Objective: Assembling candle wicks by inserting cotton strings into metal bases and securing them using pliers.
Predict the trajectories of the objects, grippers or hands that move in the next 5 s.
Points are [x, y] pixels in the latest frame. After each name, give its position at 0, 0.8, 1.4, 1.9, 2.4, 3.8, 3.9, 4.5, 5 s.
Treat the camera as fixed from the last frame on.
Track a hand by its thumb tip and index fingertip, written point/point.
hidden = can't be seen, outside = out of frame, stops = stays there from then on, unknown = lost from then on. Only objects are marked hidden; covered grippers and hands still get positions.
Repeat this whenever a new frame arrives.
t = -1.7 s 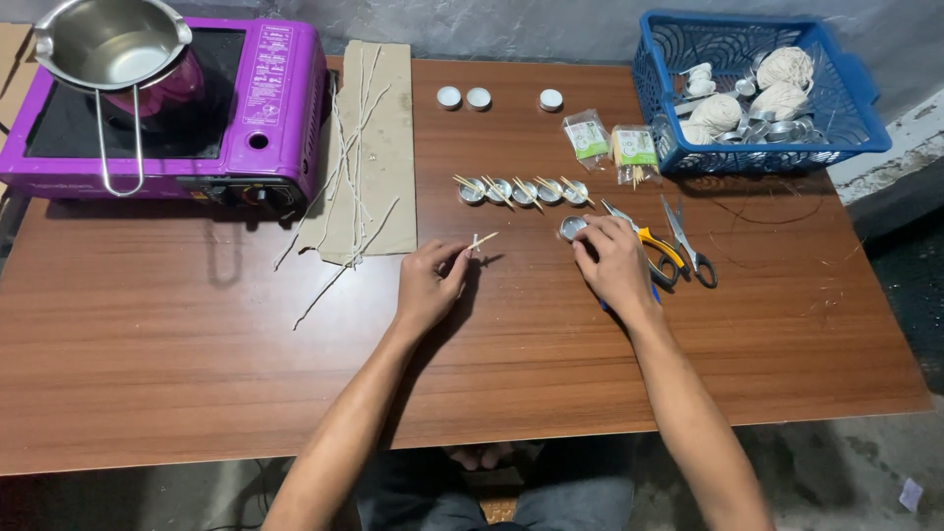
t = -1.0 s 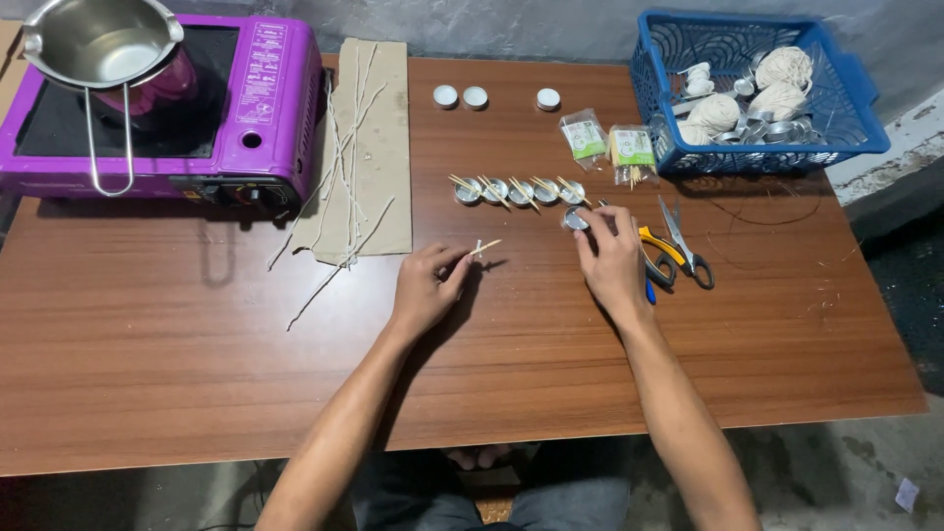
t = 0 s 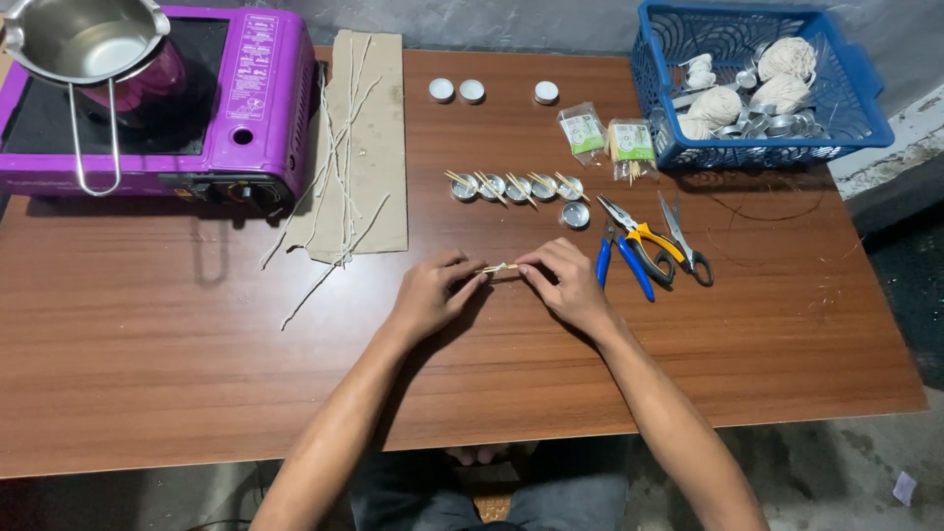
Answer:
toothpick pair with short wick: [500, 267] [578, 211] stops
left hand: [484, 279]/[489, 266] [470, 253]/[459, 268] [471, 255]/[463, 270] [471, 257]/[463, 272] [473, 255]/[464, 272] [473, 265]/[461, 271] [470, 265]/[457, 276] [476, 273]/[471, 265] [478, 269]/[473, 268]
right hand: [519, 267]/[517, 263] [599, 228]/[601, 224] [598, 228]/[602, 223] [579, 231]/[598, 219] [578, 229]/[596, 219] [577, 238]/[602, 216] [581, 237]/[609, 213] [588, 259]/[611, 247] [593, 260]/[610, 249]

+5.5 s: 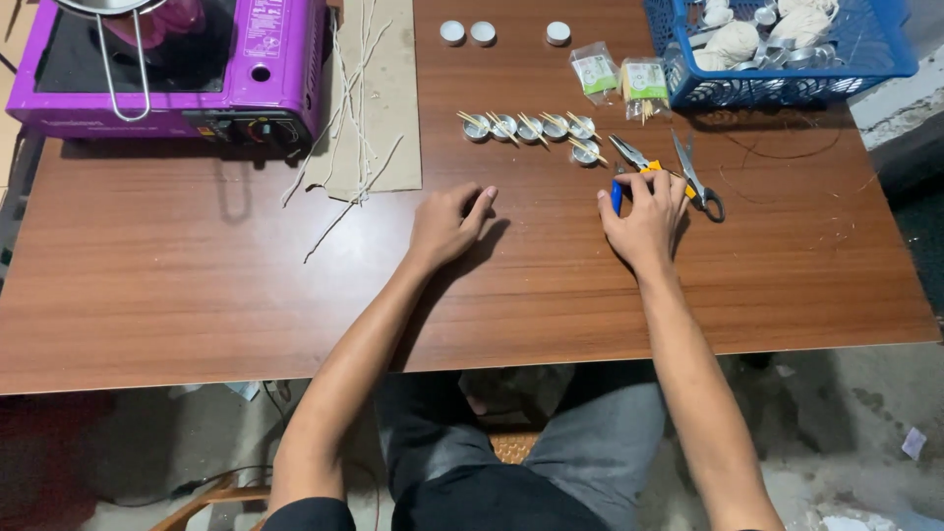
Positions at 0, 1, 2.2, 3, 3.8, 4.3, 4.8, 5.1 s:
black-handled scissors: [695, 183] [695, 183] [695, 183] [697, 185] [740, 238] [740, 272] [660, 228] [547, 195]
long waxed cotton string: [354, 202] [354, 202] [351, 218] [353, 201] [375, 209] [383, 211] [410, 215] [413, 202]
left hand: [492, 193]/[486, 206] [480, 184]/[482, 207] [401, 167]/[393, 157] [393, 161]/[391, 158] [415, 159]/[415, 156] [434, 169]/[433, 161] [461, 177]/[462, 179] [465, 166]/[464, 170]
right hand: [602, 196]/[619, 183] [600, 198]/[620, 184] [647, 188]/[656, 177] [681, 202]/[712, 201] [738, 263]/[768, 249] [764, 284]/[746, 287] [675, 262]/[669, 247] [535, 234]/[552, 214]

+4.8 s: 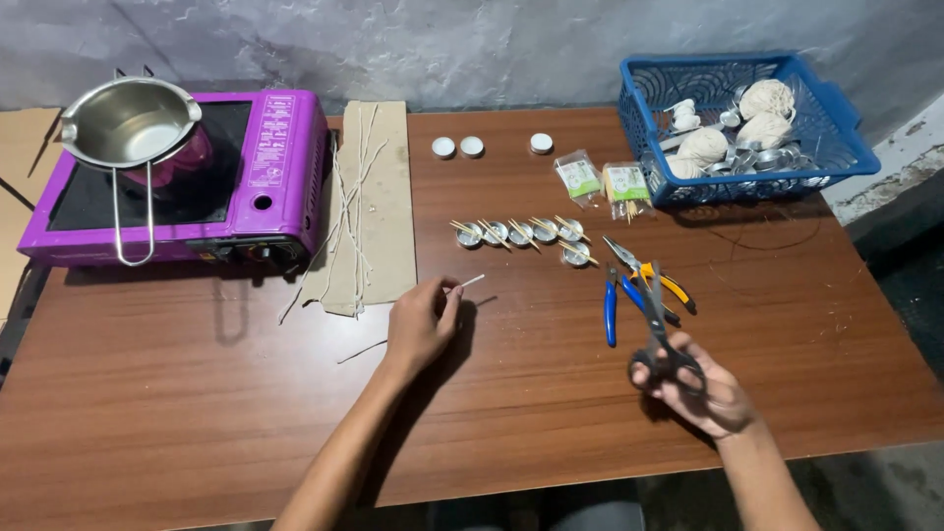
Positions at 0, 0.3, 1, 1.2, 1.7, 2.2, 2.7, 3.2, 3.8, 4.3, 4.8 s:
black-handled scissors: [659, 338] [544, 305] [513, 320] [511, 321] [511, 325] [512, 325] [511, 325] [513, 326] [516, 327] [559, 291] [697, 292]
long waxed cotton string: [407, 330] [411, 315] [431, 320] [432, 321] [432, 322] [433, 320] [433, 323] [434, 323] [419, 330] [338, 304] [349, 292]
left hand: [457, 292]/[458, 292] [460, 279]/[460, 281] [484, 300]/[486, 296] [488, 304]/[490, 300] [489, 305]/[490, 301] [492, 308]/[493, 306] [489, 306]/[492, 306] [490, 308]/[492, 305] [490, 306]/[492, 301] [390, 267]/[390, 250] [421, 269]/[417, 267]
right hand: [680, 377]/[671, 360] [534, 350]/[549, 326] [509, 339]/[518, 335] [508, 339]/[514, 336] [505, 345]/[509, 343] [510, 347]/[512, 346] [508, 348]/[513, 349] [506, 349]/[515, 349] [511, 343]/[519, 345] [560, 316]/[571, 297] [710, 312]/[721, 305]

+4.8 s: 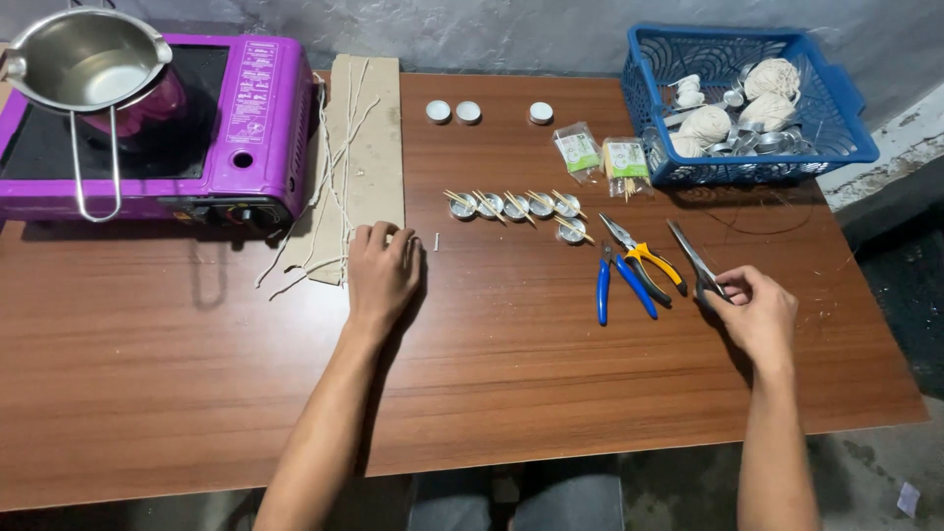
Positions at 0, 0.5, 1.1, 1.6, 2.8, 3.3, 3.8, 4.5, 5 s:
short white wick piece: [437, 242] [437, 242] [472, 258] stops
pair of wooden toothpicks: hidden hidden hidden hidden [594, 233] [505, 283] [507, 285] [505, 282] [519, 266]
left hand: [415, 239]/[411, 236] [444, 249]/[426, 254] [470, 263]/[464, 259] [461, 265]/[459, 258] [462, 261]/[463, 246] [483, 282]/[488, 279] [489, 286]/[492, 285] [487, 287]/[489, 282] [448, 277]/[450, 266]
right hand: [704, 294]/[716, 288] [695, 296]/[711, 282] [651, 220]/[651, 217] [631, 199]/[638, 198] [606, 251]/[607, 249] [522, 289]/[531, 288] [521, 290]/[523, 289] [520, 284]/[520, 282] [533, 271]/[531, 268]

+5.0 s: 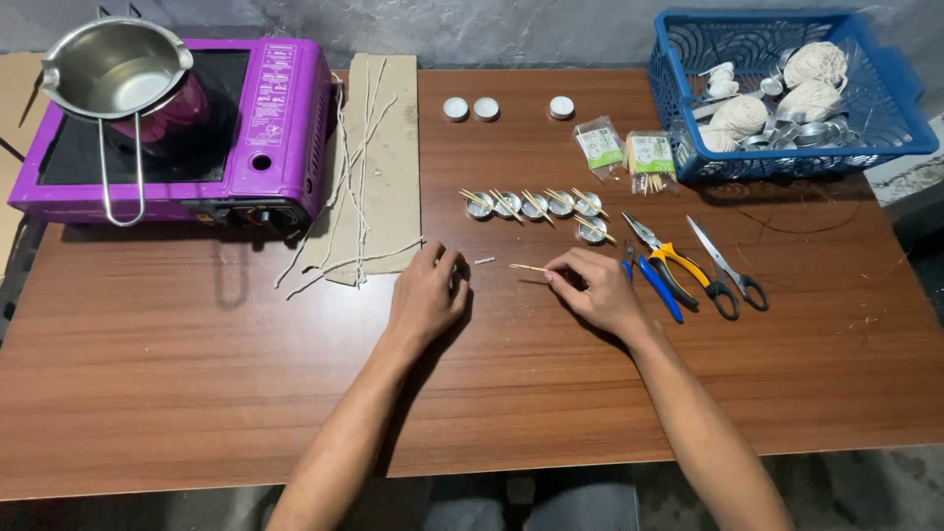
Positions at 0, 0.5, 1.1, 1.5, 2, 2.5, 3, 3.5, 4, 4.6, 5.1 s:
short white wick piece: [484, 261] [510, 257] [519, 254] [519, 254] [519, 254] [519, 254] [519, 254] [519, 254] [519, 254] [519, 252] [537, 257]
pair of wooden toothpicks: [531, 268] [532, 268] [523, 277] [518, 283] [515, 281] [515, 280] [512, 277] [511, 278] [513, 278] [502, 262] [509, 268]
left hand: [459, 279]/[461, 268] [493, 294]/[504, 266] [494, 279]/[501, 259] [500, 288]/[504, 281] [499, 288]/[505, 283] [502, 287]/[506, 282] [496, 282]/[503, 276] [497, 284]/[501, 275] [498, 284]/[505, 283] [484, 274]/[490, 276] [492, 276]/[497, 276]
right hand: [546, 274]/[543, 270] [545, 273]/[543, 270] [540, 280]/[538, 277] [533, 283]/[530, 282] [531, 278]/[526, 277] [531, 278]/[525, 278] [529, 274]/[524, 275] [527, 276]/[522, 276] [530, 276]/[524, 278] [522, 264]/[525, 255] [541, 258]/[537, 255]

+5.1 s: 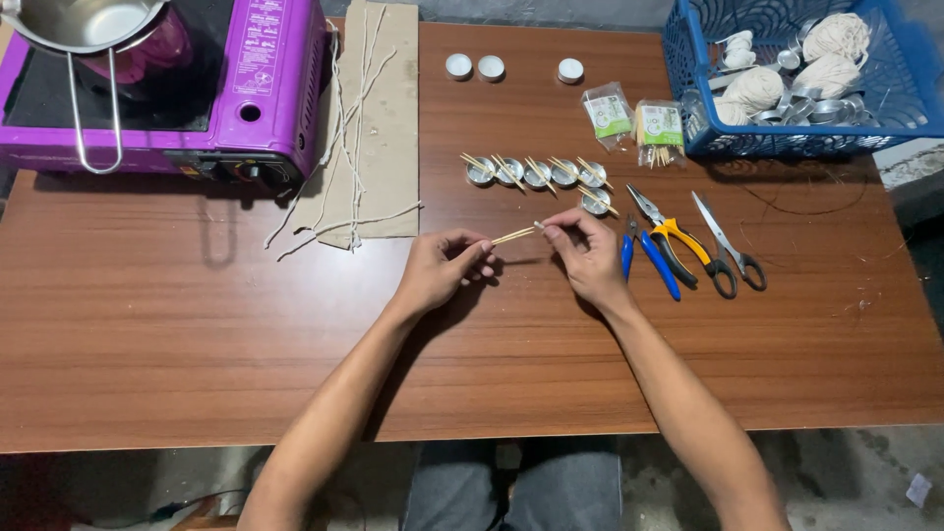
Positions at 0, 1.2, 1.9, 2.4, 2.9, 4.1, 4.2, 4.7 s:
short white wick piece: [540, 226] [520, 243] [520, 245] [517, 254] stops
pair of wooden toothpicks: [510, 236] [514, 243] [514, 244] [509, 256] [507, 261] [514, 259] stops
left hand: [492, 244]/[497, 244] [495, 252]/[498, 253] [493, 254]/[498, 256] [491, 260]/[496, 262] [490, 263]/[494, 269] [501, 268]/[506, 259] [499, 268]/[506, 262] [500, 272]/[505, 271]
right hand: [544, 227]/[541, 224] [527, 245]/[521, 235] [517, 256]/[517, 228] [524, 254]/[516, 247] [521, 260]/[516, 257] stops

